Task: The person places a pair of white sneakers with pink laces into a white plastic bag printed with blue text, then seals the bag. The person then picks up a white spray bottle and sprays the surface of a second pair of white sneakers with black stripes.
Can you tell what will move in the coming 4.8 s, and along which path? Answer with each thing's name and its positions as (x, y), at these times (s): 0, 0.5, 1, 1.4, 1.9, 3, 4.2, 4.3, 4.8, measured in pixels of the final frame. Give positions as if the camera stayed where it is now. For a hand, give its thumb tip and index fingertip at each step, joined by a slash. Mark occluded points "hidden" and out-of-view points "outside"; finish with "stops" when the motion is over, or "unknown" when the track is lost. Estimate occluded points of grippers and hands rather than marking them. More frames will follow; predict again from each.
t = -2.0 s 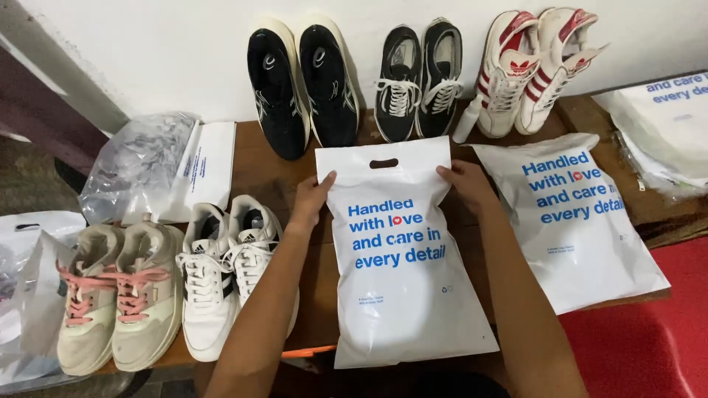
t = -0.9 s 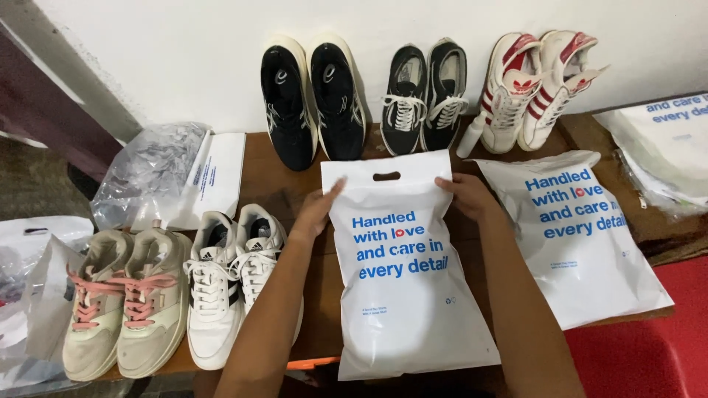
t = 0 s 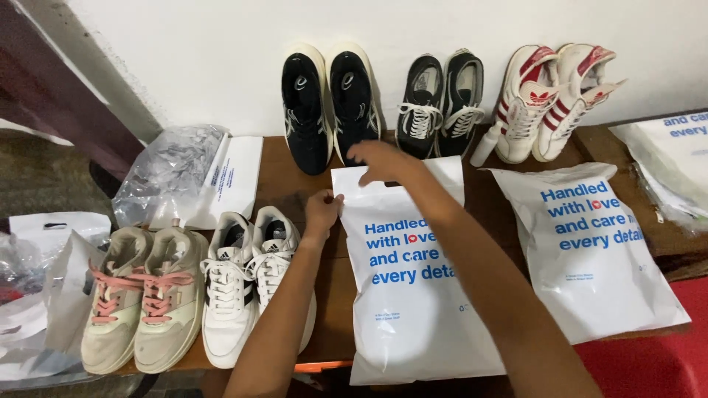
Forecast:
filled white bag with blue text: (412, 271) (405, 270) (416, 274) (415, 275) (417, 273) (411, 272) (420, 284) (420, 283) (434, 278)
left hand: (341, 194)/(337, 195) (340, 192)/(339, 196) (334, 195)/(336, 198) (351, 185)/(349, 189) (354, 192)/(351, 194) (351, 190)/(346, 193) (382, 287)/(350, 250) (379, 298)/(349, 258) (415, 290)/(385, 251)
right hand: (359, 185)/(348, 156) (348, 202)/(332, 181) (393, 192)/(378, 163) (404, 193)/(386, 158) (416, 195)/(403, 161) (453, 187)/(453, 163) (460, 196)/(453, 188) (472, 216)/(474, 199) (482, 287)/(492, 257)

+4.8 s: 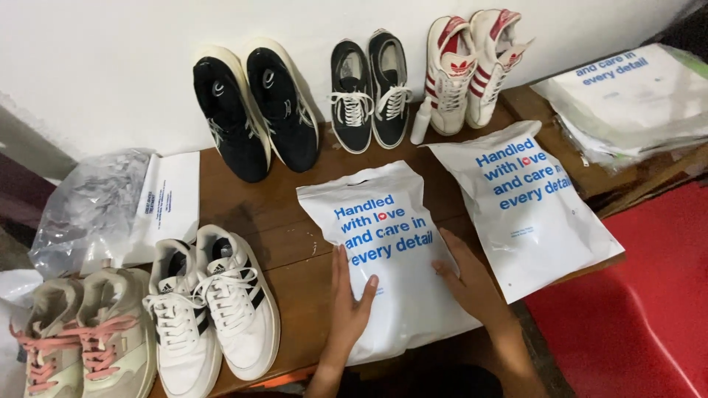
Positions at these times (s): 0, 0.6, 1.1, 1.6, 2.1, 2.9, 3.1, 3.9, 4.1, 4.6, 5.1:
filled white bag with blue text: (392, 261) (427, 243) (440, 238) (447, 233) (439, 231) stops
pair of sneakers with pink laces: (75, 337) (75, 337) (75, 337) (75, 337) (75, 337) (91, 353) (93, 348) outside outside (240, 301) (303, 269)
pair of white sneakers with black stripes: (212, 310) (212, 310) (212, 310) (212, 310) (212, 310) (202, 315) (204, 315) (154, 342) (161, 339) (115, 348) (115, 348)
left hand: (374, 278)/(339, 245) (417, 257)/(380, 227) (424, 250)/(387, 220) (433, 247)/(398, 218) (318, 336)/(322, 315) (96, 298)/(89, 297) (73, 290)/(83, 308) outside outside (234, 244)/(227, 225) (291, 218)/(284, 221)
right hand: (436, 261)/(442, 229) (465, 247)/(474, 219) (532, 210)/(566, 187) (537, 212)/(572, 190) (498, 241)/(524, 215) (242, 335)/(254, 284) (235, 333)/(252, 274) (182, 362)/(204, 301) (152, 373)/(177, 311) (289, 380)/(287, 370) (325, 342)/(339, 292)

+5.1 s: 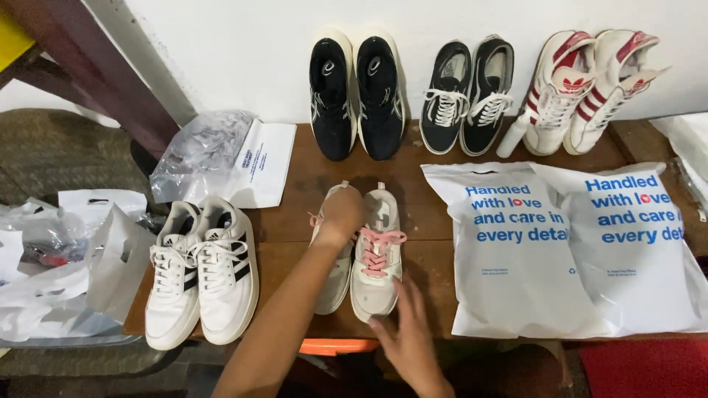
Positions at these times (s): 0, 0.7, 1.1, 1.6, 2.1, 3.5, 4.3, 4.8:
pair of sneakers with pink laces: (360, 250) (357, 242) (360, 236) stops
small white spray bottle: (512, 136) (512, 136) (512, 136) (512, 136) (510, 135) hidden (356, 189) (421, 190)
left hand: (360, 200)/(352, 202) (341, 273)/(322, 246) (338, 270)/(322, 243) (344, 275)/(313, 244) (332, 269)/(309, 244) (334, 260)/(309, 236) (347, 271)/(314, 240) (346, 271)/(315, 240)
right hand: (371, 319)/(394, 276) (353, 304)/(370, 270) (360, 297)/(376, 263) (353, 298)/(374, 254) (518, 123)/(535, 92) unknown

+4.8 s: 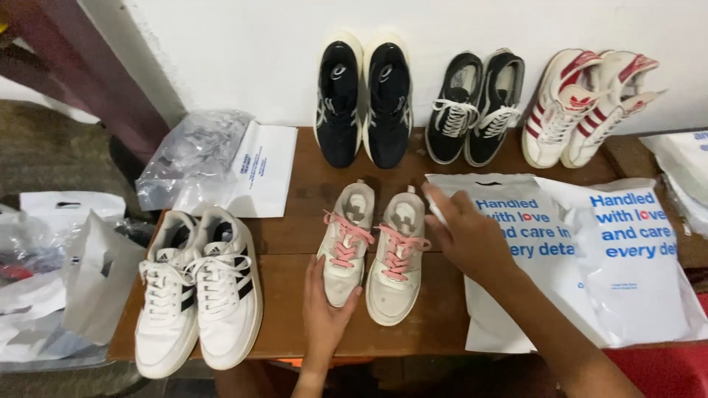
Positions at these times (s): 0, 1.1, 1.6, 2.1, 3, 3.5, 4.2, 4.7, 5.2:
small white spray bottle: (436, 208) (518, 150) stops
white plastic bag with blue text: hidden hidden hidden hidden hidden hidden (270, 156) (275, 149) (272, 142)
stack of folded white bags: (263, 169) (263, 169) (263, 169) (263, 169) (265, 161) (261, 162) (251, 165) (251, 163) (242, 169)
left hand: (357, 289)/(324, 256) (357, 286)/(325, 256) (354, 286)/(324, 257) (292, 246)/(297, 241) (247, 183)/(248, 171) (235, 183)/(245, 176) (257, 216)/(249, 175) (247, 199)/(244, 184) (246, 207)/(239, 184)
right hand: (428, 222)/(430, 184) (515, 147)/(540, 134) (518, 155)/(547, 137) (519, 266)/(530, 250) (368, 330)/(361, 304) (268, 202)/(292, 185) (262, 182)/(266, 176) (288, 171)/(289, 157) (303, 149)/(298, 143)

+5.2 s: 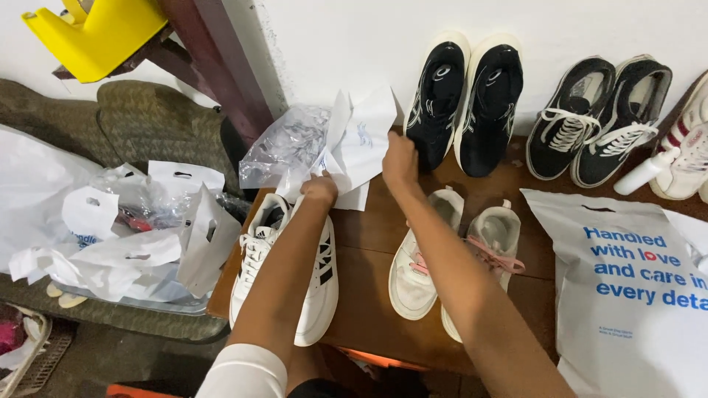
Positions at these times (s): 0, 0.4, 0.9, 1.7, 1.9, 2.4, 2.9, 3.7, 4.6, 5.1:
white plastic bag with blue text: (365, 138) (388, 129) (466, 152) (420, 232) (292, 203) (287, 277) (305, 279) (318, 282) (323, 292) (312, 297)
stack of folded white bags: (330, 160) (347, 178) (352, 166) (361, 172) stops
left hand: (328, 197)/(324, 174) (329, 202)/(325, 175) (346, 189)/(343, 175) (434, 304)/(381, 213) (324, 267)/(324, 262) (242, 322)/(242, 299) (254, 332)/(271, 360) (361, 285)/(356, 257) (330, 292)/(376, 239) (343, 297)/(353, 234)
right hand: (394, 148)/(389, 142) (430, 133)/(423, 131) (549, 139)/(531, 126) (437, 196)/(424, 160) (327, 281)/(324, 190) (359, 355)/(344, 350) (379, 327)/(379, 324) (413, 317)/(416, 295) (420, 302)/(425, 269) (478, 230)/(446, 223)

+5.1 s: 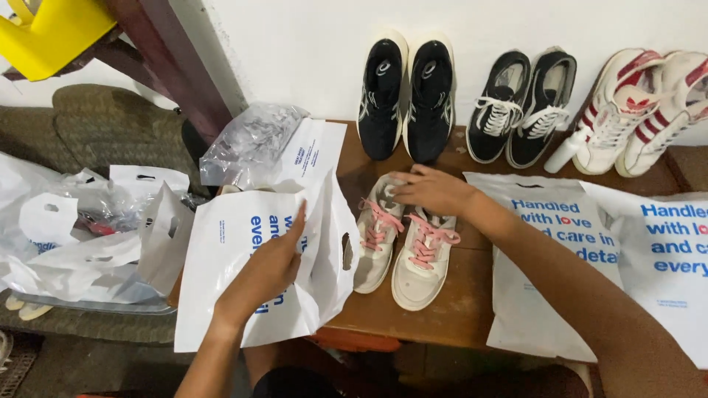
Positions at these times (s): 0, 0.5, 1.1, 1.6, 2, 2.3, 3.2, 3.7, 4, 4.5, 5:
pair of sneakers with pink laces: (403, 238) (409, 241) (507, 236) (464, 248) (448, 261) (430, 272) (416, 274) (418, 271) (420, 276) (419, 284) (399, 293)
white plastic bag with blue text: (265, 263) (262, 267) (282, 270) (293, 277) (299, 276) (297, 271) (302, 250) (298, 249) (303, 249) (353, 212) (378, 203)
left hand: (294, 261)/(302, 205) (299, 261)/(314, 221) (362, 247)/(376, 223) (383, 243)/(382, 220) (397, 258)/(398, 232) (396, 247)/(394, 225) (339, 309)/(347, 310) (356, 326)/(359, 318) (371, 312)/(367, 301) (362, 280)/(342, 275) (342, 271)/(348, 269)
right hand: (425, 203)/(396, 199) (431, 216)/(417, 213) (538, 226)/(542, 220) (485, 246)/(492, 238) (464, 262)/(464, 252) (446, 271)/(442, 262) (425, 273)/(430, 268) (400, 213)/(398, 213) (407, 218)/(409, 226) (447, 225)/(440, 219) (447, 255)/(450, 247)

